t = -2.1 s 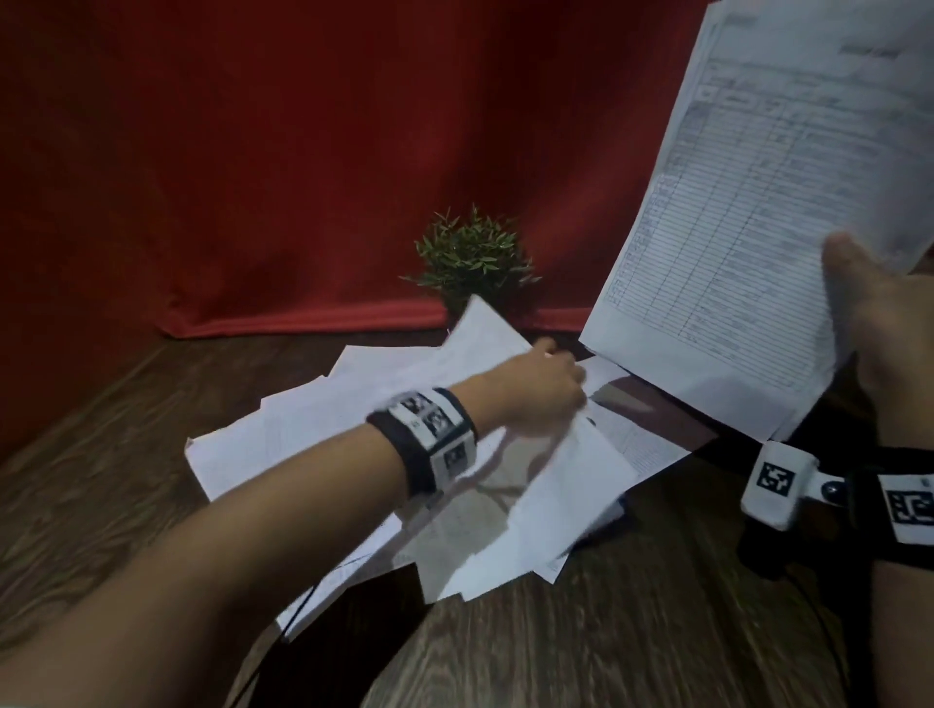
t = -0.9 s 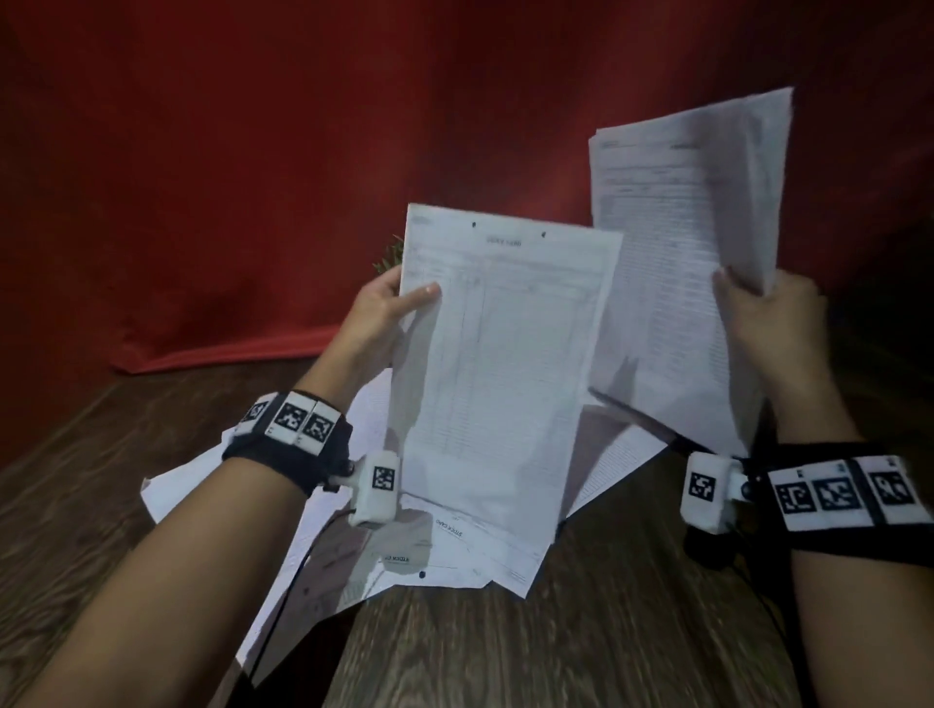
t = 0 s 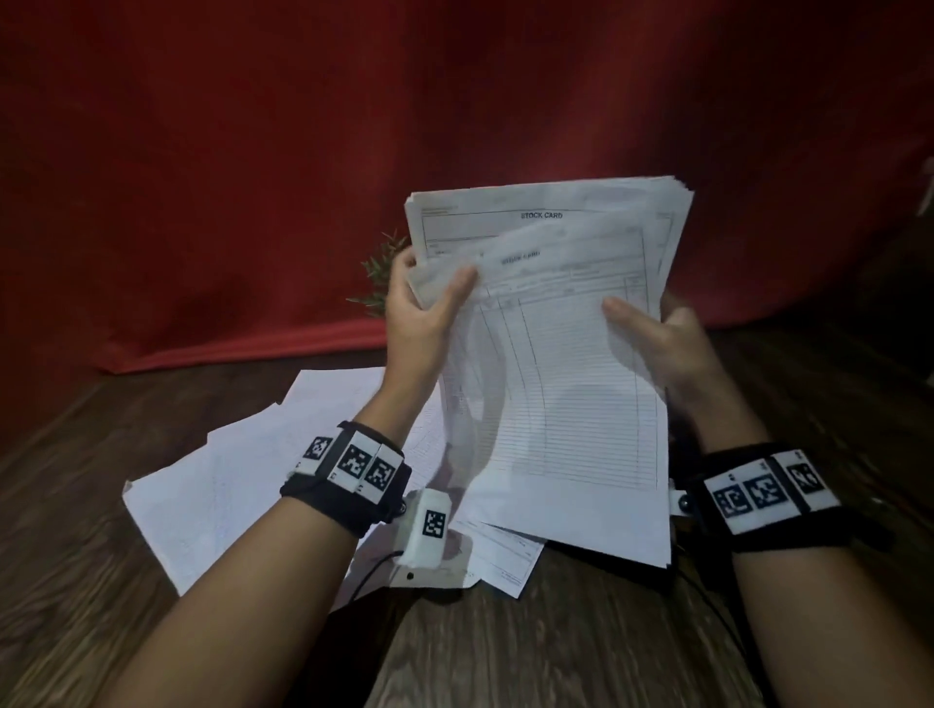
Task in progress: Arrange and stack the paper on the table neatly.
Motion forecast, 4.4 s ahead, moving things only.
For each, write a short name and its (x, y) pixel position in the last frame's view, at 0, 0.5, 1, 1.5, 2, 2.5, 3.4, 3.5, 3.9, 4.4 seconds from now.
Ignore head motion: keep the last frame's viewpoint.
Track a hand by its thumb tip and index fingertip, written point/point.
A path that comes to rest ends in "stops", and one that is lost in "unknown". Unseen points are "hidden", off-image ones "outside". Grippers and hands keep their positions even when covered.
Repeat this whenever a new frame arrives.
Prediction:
stack of stock card papers: (555, 350) (548, 348) (549, 328) (527, 330) (587, 283) (691, 244) (727, 218) (744, 218) (835, 185) (611, 320)
white printed form sheets: (562, 394) (543, 385) (534, 321) hidden hidden hidden hidden hidden hidden hidden
white printed form sheets: (504, 552) (504, 552) (504, 552) (504, 552) (504, 552) (519, 452) (532, 481) (525, 457) (508, 344) (551, 272)
left hand: (470, 276)/(440, 255) (483, 297)/(458, 266) (473, 277)/(448, 258) (462, 270)/(449, 252) (423, 247)/(445, 279) (444, 411)/(422, 411) (472, 431)/(462, 416) (468, 405)/(465, 392) (481, 277)/(497, 273) (603, 266)/(615, 279)
right hand: (606, 304)/(599, 294) (610, 273)/(604, 291) (592, 302)/(594, 300) (572, 306)/(584, 292) (645, 273)/(639, 288) (737, 245)/(733, 261) (781, 220)/(783, 239) (794, 219)/(800, 237) (907, 193)/(910, 203) (627, 280)/(610, 282)

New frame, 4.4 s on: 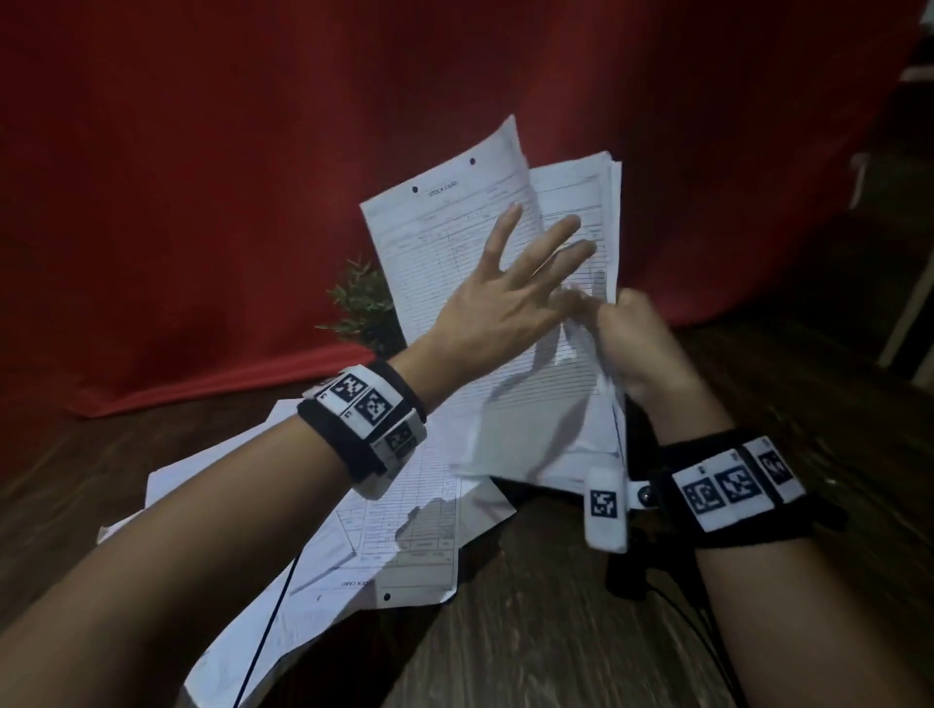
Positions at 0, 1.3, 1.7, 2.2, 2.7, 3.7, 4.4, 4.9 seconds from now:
stack of stock card papers: (562, 328) (482, 348) (469, 344) (493, 350) (502, 347) (506, 341) (520, 329) (525, 312)
white printed form sheets: (219, 467) (219, 467) (219, 467) (219, 467) (244, 515) (319, 508) (86, 353) (351, 339)
left hand: (546, 279)/(560, 290) (401, 255)/(380, 257) (404, 294)/(393, 281) (335, 409)/(307, 431) (185, 483)/(153, 493) (280, 429)/(274, 425) (248, 267)/(262, 273) (558, 420)/(563, 426)
right hand: (572, 290)/(558, 293) (551, 306)/(570, 285) (533, 306)/(540, 293) (535, 353)/(532, 356) (536, 349)/(531, 351) (546, 340)/(538, 349) (550, 320)/(549, 335) (535, 360)/(515, 365)

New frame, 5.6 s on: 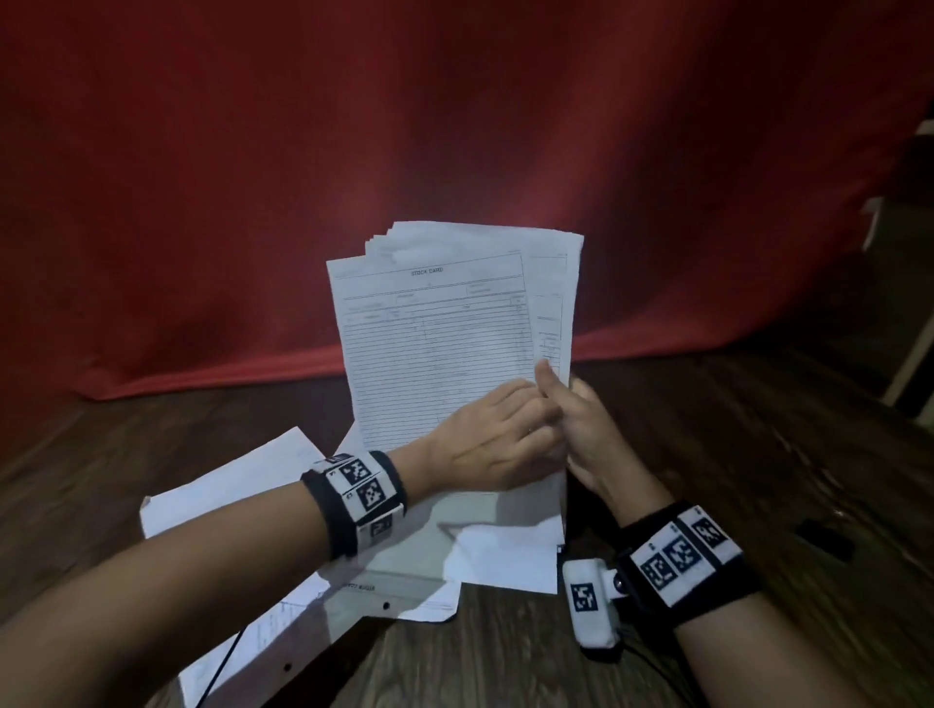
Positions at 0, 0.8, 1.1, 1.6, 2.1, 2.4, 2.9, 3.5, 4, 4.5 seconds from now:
stack of stock card papers: (474, 372) (490, 375) (495, 361) (578, 311) (591, 299) (584, 304) (597, 297) (586, 307) (582, 310) (621, 286)
white stock card sheets: (394, 584) (394, 584) (394, 584) (394, 584) (351, 510) (357, 528) (377, 514) (250, 563) (322, 567) (386, 568)
left hand: (561, 443)/(552, 425) (412, 295)/(399, 292) (403, 287)/(414, 284) (415, 649)/(445, 550) (455, 518)/(436, 527) (455, 527)/(486, 464) (431, 446)/(416, 436) (270, 460)/(270, 463) (366, 490)/(368, 471) (371, 459)/(374, 452)
right hand: (535, 356)/(518, 372) (542, 359)/(554, 331) (547, 350)/(547, 342) (622, 322)/(625, 321) (634, 315)/(633, 319) (627, 317)/(625, 324) (638, 315)/(637, 317) (633, 317)/(631, 317) (627, 319)/(624, 317) (667, 307)/(665, 303)

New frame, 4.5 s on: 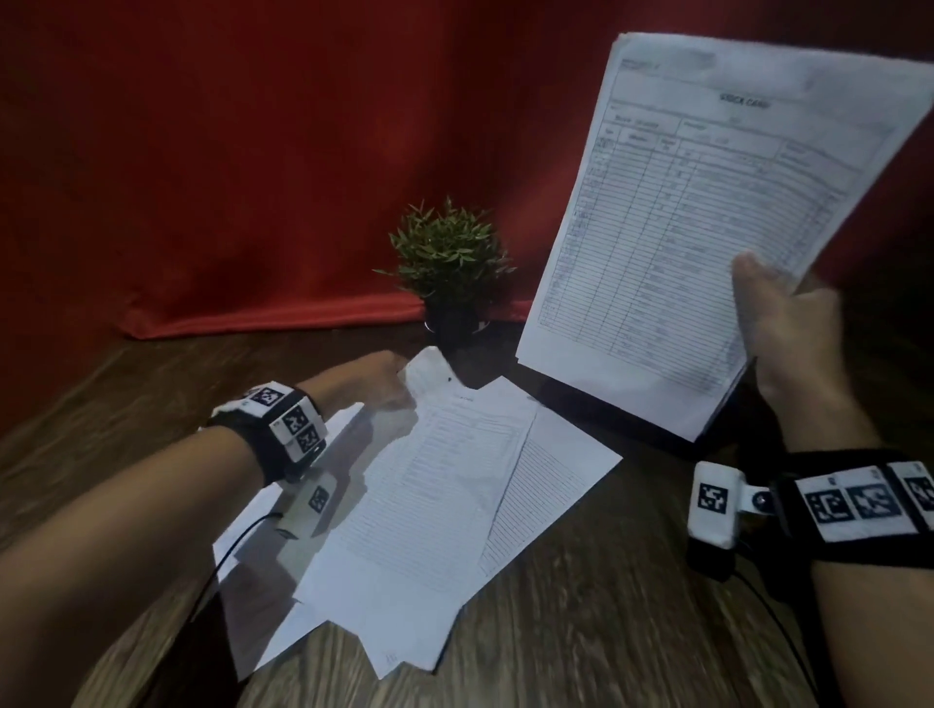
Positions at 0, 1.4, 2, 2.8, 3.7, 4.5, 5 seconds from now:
stack of stock card papers: (690, 231) (704, 228) (662, 252) (542, 301) (529, 315) (524, 310) (552, 291)
white stock card sheets: (430, 511) (487, 526) (475, 555) (515, 322) hidden hidden hidden
left hand: (407, 407)/(409, 400) (534, 499)/(568, 473) (518, 475)/(541, 440) (443, 242)/(430, 229) (450, 235)/(438, 220) (455, 259)/(461, 258) (393, 501)/(417, 462)
right hand: (744, 255)/(739, 251) (750, 254)/(743, 254) (717, 267)/(715, 267) (583, 331)/(575, 314) (597, 299)/(613, 272) (572, 329)/(568, 322) (594, 306)/(591, 312)

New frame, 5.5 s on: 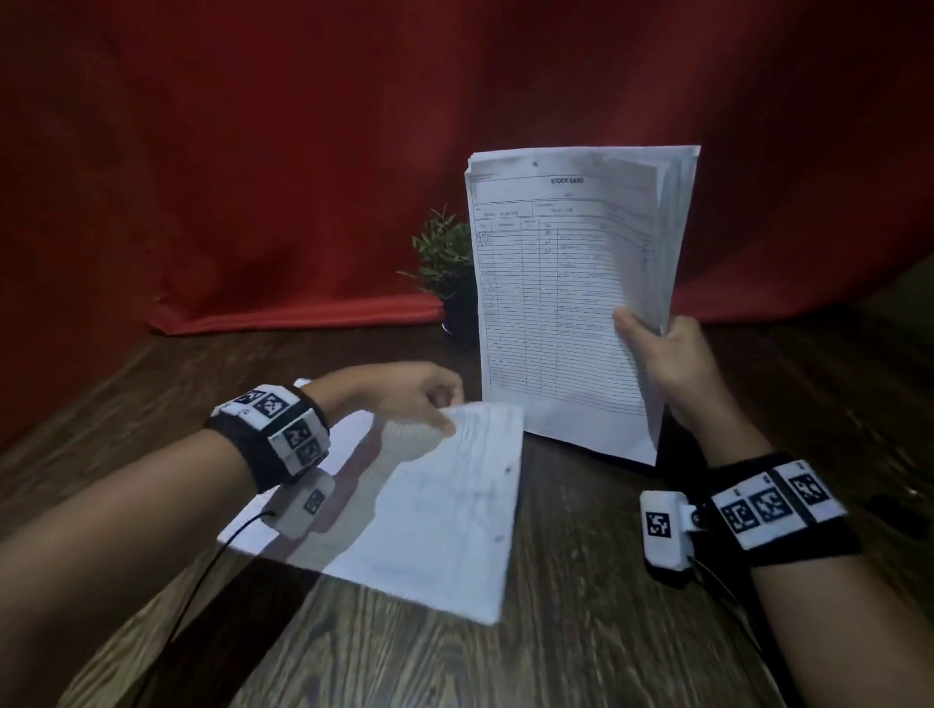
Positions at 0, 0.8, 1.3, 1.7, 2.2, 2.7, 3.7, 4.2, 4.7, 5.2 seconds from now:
stack of stock card papers: (575, 299) (523, 320) (518, 323) (508, 317) (510, 293) (512, 296) (465, 349) (484, 349) (449, 305) (474, 312)
hole-punched stock card sheet: (394, 496) (507, 313) hidden hidden hidden hidden hidden hidden hidden hidden
left hand: (452, 431)/(447, 416) (447, 265)/(422, 259) (466, 268)/(468, 264) (468, 306)/(468, 295) (472, 305)/(469, 291) (468, 304)/(462, 290) (357, 282)/(364, 280) (404, 285)/(418, 281) (338, 277)/(349, 269) (365, 286)/(365, 276)
right hand: (615, 307)/(613, 318) (628, 299)/(590, 304) (580, 289)/(575, 286) (563, 319)/(556, 314) (560, 321)/(563, 319) (557, 324)/(559, 318) (611, 349)/(601, 340) (493, 263)/(498, 297) (596, 325)/(596, 297) (599, 291)/(616, 264)

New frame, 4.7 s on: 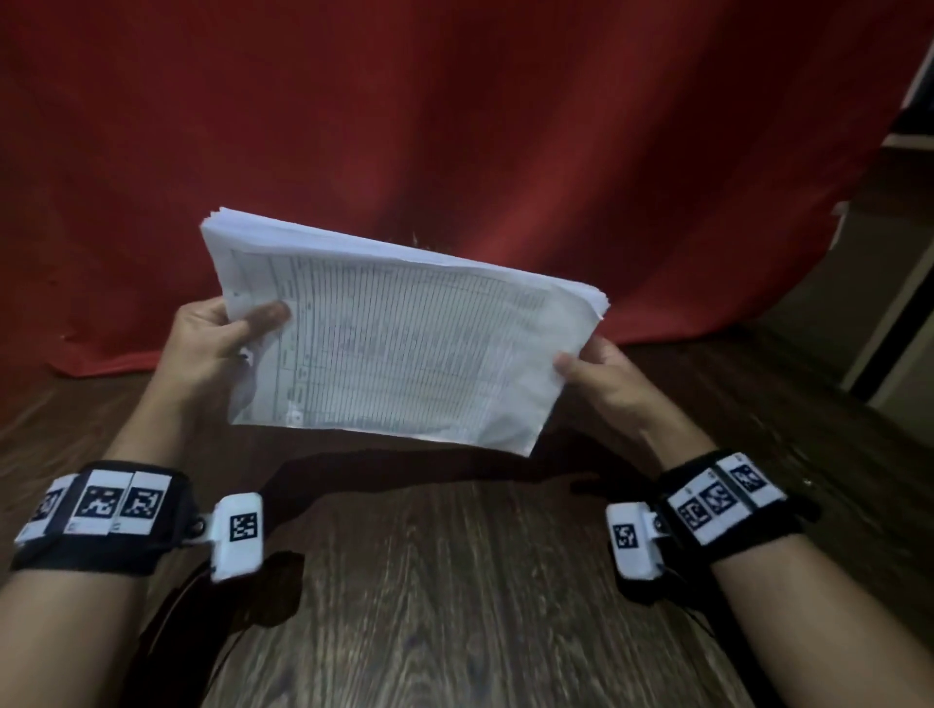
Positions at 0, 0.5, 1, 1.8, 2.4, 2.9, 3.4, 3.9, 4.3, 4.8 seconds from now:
stack of stock card papers: (401, 339) (426, 344) (440, 385) (443, 388) (440, 347) (441, 357) stops
left hand: (285, 314)/(297, 306) (314, 322)/(313, 312) (348, 345)/(347, 338) (368, 398)/(368, 377) (432, 306)/(434, 244) (393, 290)/(394, 284) (364, 262)/(370, 256) (357, 229)/(348, 187) (371, 259)/(386, 259) (400, 329)/(400, 315)
right hand: (541, 353)/(539, 326) (541, 321)/(554, 296) (526, 354)/(533, 337) (525, 382)/(524, 368) (476, 299)/(512, 308) (519, 279)/(503, 271) (508, 296)/(512, 281) (531, 244)/(540, 194) (513, 272)/(510, 271) (500, 325)/(497, 317)

